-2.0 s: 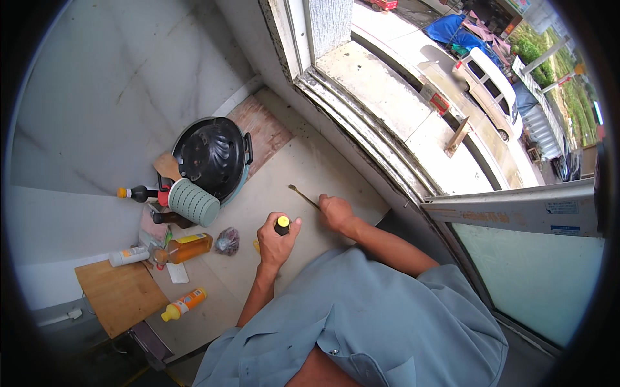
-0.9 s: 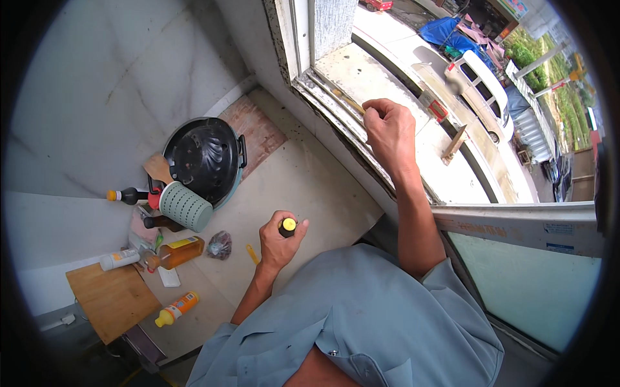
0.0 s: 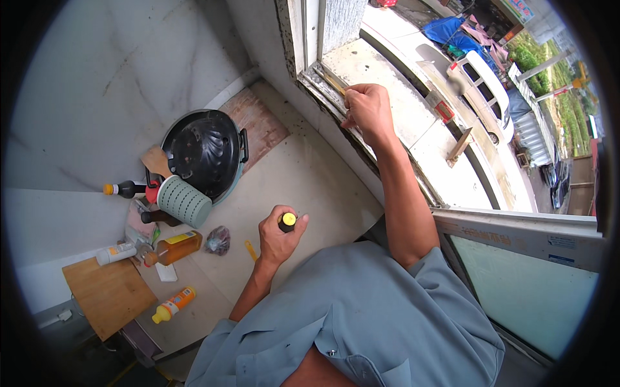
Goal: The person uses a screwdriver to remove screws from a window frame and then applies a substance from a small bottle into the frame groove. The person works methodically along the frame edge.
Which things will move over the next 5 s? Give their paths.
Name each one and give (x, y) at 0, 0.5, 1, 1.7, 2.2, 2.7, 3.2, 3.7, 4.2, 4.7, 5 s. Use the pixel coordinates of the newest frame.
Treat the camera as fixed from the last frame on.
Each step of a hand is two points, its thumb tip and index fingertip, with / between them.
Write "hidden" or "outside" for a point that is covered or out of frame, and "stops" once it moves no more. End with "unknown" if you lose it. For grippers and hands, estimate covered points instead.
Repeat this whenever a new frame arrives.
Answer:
yellow toothbrush: (342, 91) (345, 85) (346, 88) (365, 77) (389, 81) (358, 96) (336, 86) (341, 81) (344, 81) (380, 82) (359, 95)
small dark bottle with yellow cap: (287, 223) (286, 223) (287, 223) (294, 214) stops
left hand: (306, 217)/(292, 215) (305, 218)/(291, 215) (306, 218)/(293, 216) (314, 209)/(300, 207) stops
right hand: (350, 95)/(341, 95) (354, 92)/(344, 90) (356, 94)/(348, 90) (377, 88)/(368, 83) (392, 86)/(382, 80) (371, 98)/(363, 100) (344, 90)/(334, 92) (350, 87)/(340, 91) (356, 88)/(344, 88) (385, 86)/(377, 79) (370, 102)/(366, 97)

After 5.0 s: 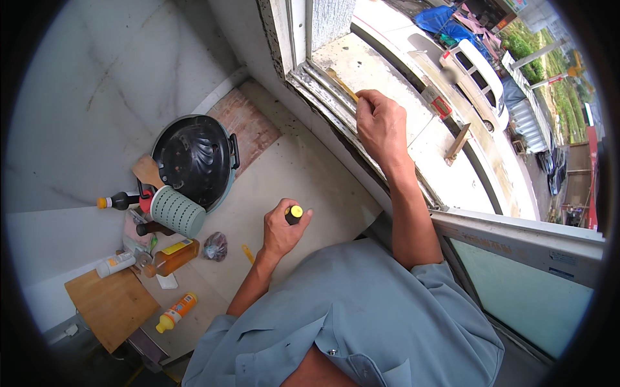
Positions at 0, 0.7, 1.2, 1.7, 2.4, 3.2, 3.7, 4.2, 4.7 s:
yellow toothbrush: (352, 94) (329, 88) (323, 86) (331, 90) (329, 82) (328, 85) (326, 83) (322, 82) (328, 86)
right hand: (363, 101)/(359, 95) (339, 102)/(342, 103) (330, 92)/(331, 94) (339, 98)/(341, 99) (340, 85)/(335, 87) (339, 90)/(336, 92) (339, 89)/(335, 91) (333, 87)/(329, 90) (342, 88)/(338, 92)

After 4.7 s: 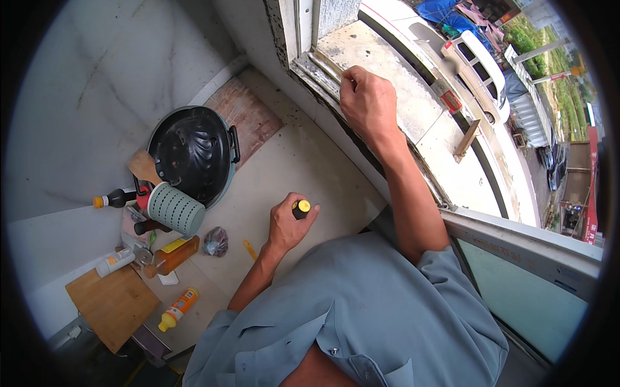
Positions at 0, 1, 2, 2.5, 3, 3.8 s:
yellow toothbrush: (335, 75) (329, 73) (326, 72) (326, 80) (350, 73) (403, 55)
right hand: (350, 79)/(345, 82) (340, 81)/(341, 86) (336, 78)/(329, 83) (337, 84)/(331, 87) (357, 77)/(352, 78) (406, 61)/(405, 62)

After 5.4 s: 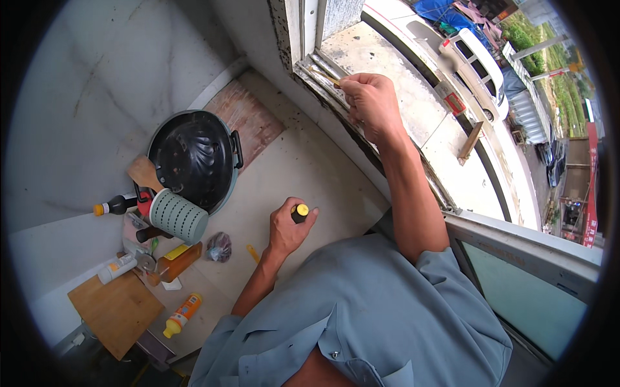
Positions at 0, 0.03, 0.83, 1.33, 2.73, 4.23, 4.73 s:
yellow toothbrush: (335, 81) (335, 81) (400, 51) (409, 61) (330, 79) (382, 52) (410, 47)
right hand: (340, 82)/(340, 89) (340, 83)/(340, 89) (406, 55)/(401, 57) (416, 63)/(415, 67) (338, 82)/(331, 85) (392, 62)/(383, 59) (414, 52)/(413, 51)

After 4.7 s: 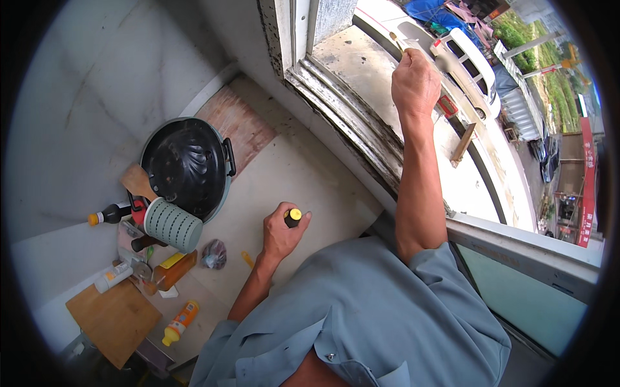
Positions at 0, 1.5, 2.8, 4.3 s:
yellow toothbrush: (402, 50) (328, 86) (324, 81) (410, 51)
right hand: (406, 55)/(404, 54) (344, 92)/(333, 86) (341, 82)/(331, 79) (413, 57)/(410, 56)

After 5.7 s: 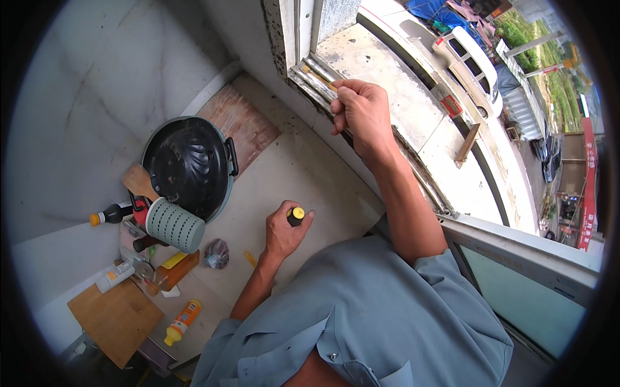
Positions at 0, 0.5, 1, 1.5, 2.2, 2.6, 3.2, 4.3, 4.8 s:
yellow toothbrush: (328, 84) (327, 83) (334, 84) (417, 48) (345, 105) (327, 97) (325, 88) (318, 93) (322, 87)
right hand: (341, 92)/(330, 87) (339, 88)/(329, 84) (349, 91)/(335, 87) (423, 56)/(416, 48) (366, 109)/(352, 108) (347, 100)/(332, 102) (341, 94)/(329, 91) (343, 100)/(328, 95) (347, 100)/(333, 90)

